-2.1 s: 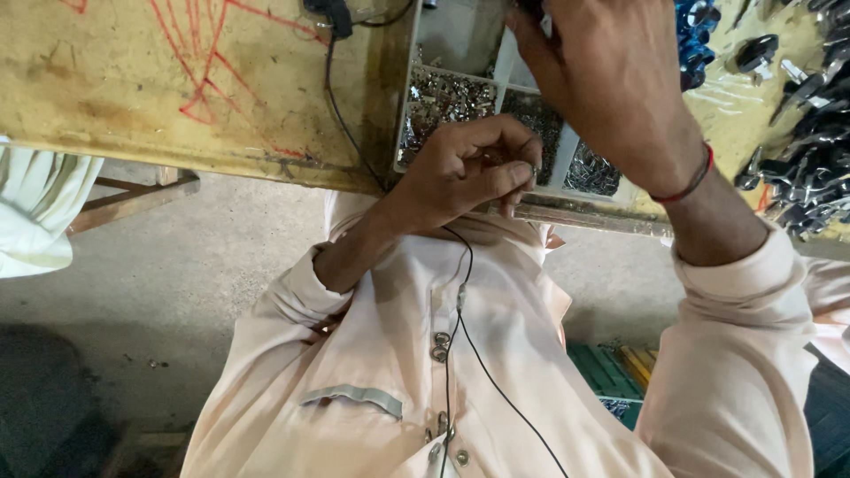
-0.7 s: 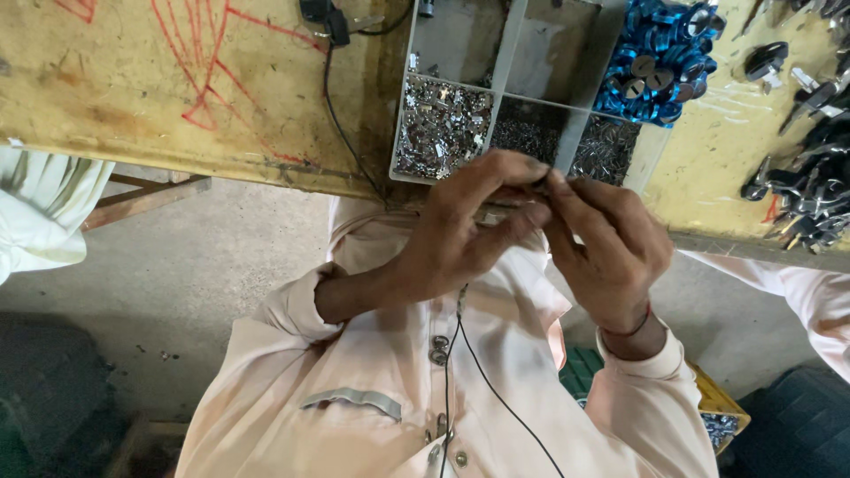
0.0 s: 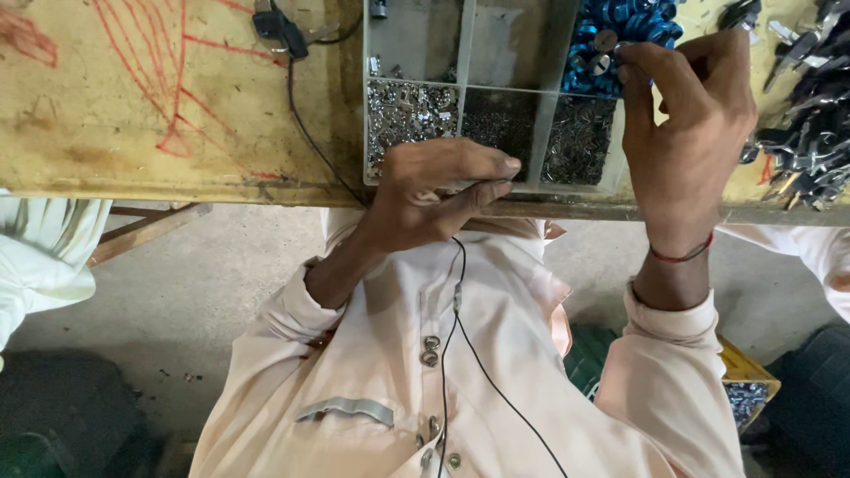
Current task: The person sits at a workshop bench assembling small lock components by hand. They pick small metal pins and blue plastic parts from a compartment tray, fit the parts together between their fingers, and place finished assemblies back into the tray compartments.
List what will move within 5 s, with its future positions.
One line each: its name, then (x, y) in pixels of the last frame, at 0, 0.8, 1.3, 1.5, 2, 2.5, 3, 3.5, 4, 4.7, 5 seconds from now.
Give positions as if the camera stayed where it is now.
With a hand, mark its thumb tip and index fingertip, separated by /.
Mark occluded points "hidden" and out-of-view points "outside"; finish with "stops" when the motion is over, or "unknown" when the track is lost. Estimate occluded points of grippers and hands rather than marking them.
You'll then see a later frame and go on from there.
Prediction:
dark metal lock cylinder: (505, 178) (526, 193) (524, 196) (508, 167) (505, 163) (508, 162) (507, 161) (507, 165) (506, 161) (523, 194) (575, 162)
blue lock cap: (622, 69) (534, 189) (536, 197) (522, 164) (523, 161) (525, 161) (525, 160) (524, 163) (525, 159) (532, 189) (580, 161)
black-headed keys on a ring: (740, 15) (740, 15) (740, 15) (740, 15) (747, 30) (753, 47) (786, 47) (781, 44) (773, 89) (596, 208) (554, 210)
left hand: (500, 188)/(505, 171) (520, 222)/(539, 193) (522, 200)/(543, 176) (511, 175)/(521, 148) (515, 178)/(523, 147) (518, 181)/(526, 150) (519, 182)/(526, 150) (516, 182)/(525, 153) (514, 177)/(525, 149) (504, 201)/(531, 168) (533, 231)/(546, 193)
right hand: (635, 71)/(640, 65) (546, 195)/(548, 162) (656, 123)/(655, 98) (705, 38)/(733, 7) (745, 46)/(760, 28) (777, 42)/(771, 32) (838, 40)/(787, 39) (820, 42)/(794, 20) (828, 75)/(775, 95) (581, 188)/(609, 152) (556, 207)/(567, 162)

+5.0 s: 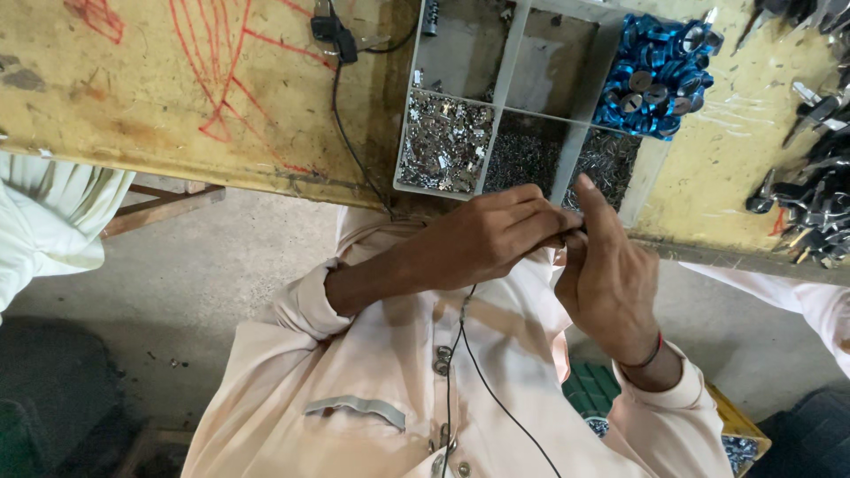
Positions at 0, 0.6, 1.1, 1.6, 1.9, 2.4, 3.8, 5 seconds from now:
dark metal lock cylinder: (606, 188) (725, 137) stops
blue lock cap: (609, 189) (714, 145) stops
black-headed keys on a ring: (579, 232) (688, 168) stops
tiny silver lock plate: hidden hidden hidden (504, 184) (530, 172) (543, 180) (532, 185) (538, 204)
left hand: (555, 250)/(575, 215) (455, 168)/(452, 157) (445, 169)/(438, 160) (494, 189)/(496, 173) (517, 183)/(522, 165) (523, 186)/(533, 166) (521, 194)/(527, 181) (521, 201)/(534, 193)
right hand: (580, 230)/(598, 188) (696, 189)/(717, 151) (513, 184)/(522, 174) (547, 172)/(546, 157) (548, 182)/(553, 171) (556, 181)/(548, 178) (544, 185)/(552, 168) (543, 208)/(554, 203)

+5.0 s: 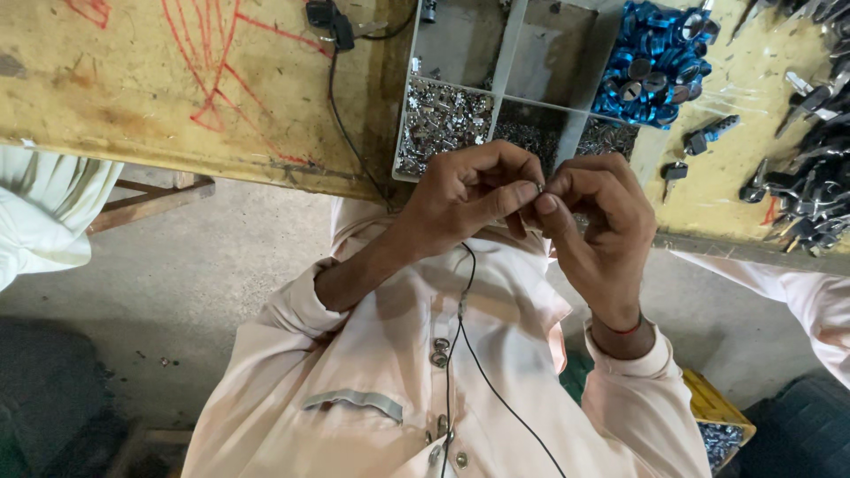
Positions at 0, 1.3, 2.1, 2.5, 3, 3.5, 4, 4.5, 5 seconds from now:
dark metal lock cylinder: hidden (461, 42) (528, 191) (524, 208) (544, 202) (537, 174) (533, 178) (546, 203) (549, 207)
blue lock cap: hidden hidden hidden hidden hidden (644, 112) (612, 139) (557, 202) (557, 213)
tiny silver lock plate: (541, 191) (491, 205) (520, 193) hidden hidden hidden hidden hidden hidden
left hand: (524, 188)/(537, 180) (480, 202)/(489, 198) (511, 200)/(509, 193) (516, 211)/(507, 204) (538, 221)/(542, 193) (534, 184)/(538, 165) (527, 189)/(531, 173) (524, 234)/(537, 217) (542, 242)/(561, 208)
right hand: (545, 196)/(557, 191) (437, 44)/(444, 24) (545, 191)/(534, 168) (555, 215)/(540, 192) (576, 209)/(590, 180) (650, 133)/(651, 118) (616, 151)/(623, 144) (571, 200)/(568, 194) (559, 212)/(569, 195)

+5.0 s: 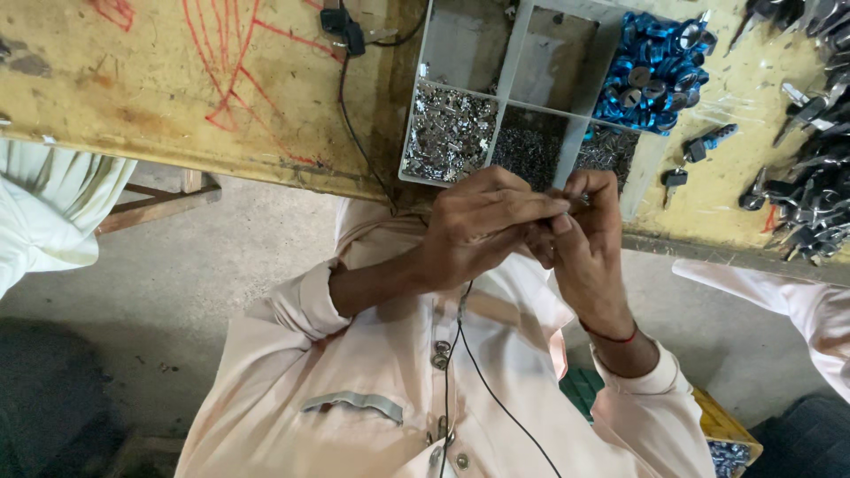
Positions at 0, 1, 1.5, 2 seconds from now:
dark metal lock cylinder: (722, 133) (706, 170) (653, 173) (564, 149)
blue lock cap: (711, 141) (718, 170) (648, 179) hidden
black-headed keys on a ring: (684, 163) (742, 187) (634, 198) (564, 195)
dark metal lock cylinder: (551, 204) (557, 211) (559, 214) (530, 210)
left hand: (544, 238)/(562, 203) (548, 221)/(574, 194) (543, 229)/(571, 191) (540, 225)/(549, 187)
right hand: (561, 210)/(571, 194) (715, 190)/(738, 189) (615, 206)/(660, 208) (526, 242)/(551, 195)

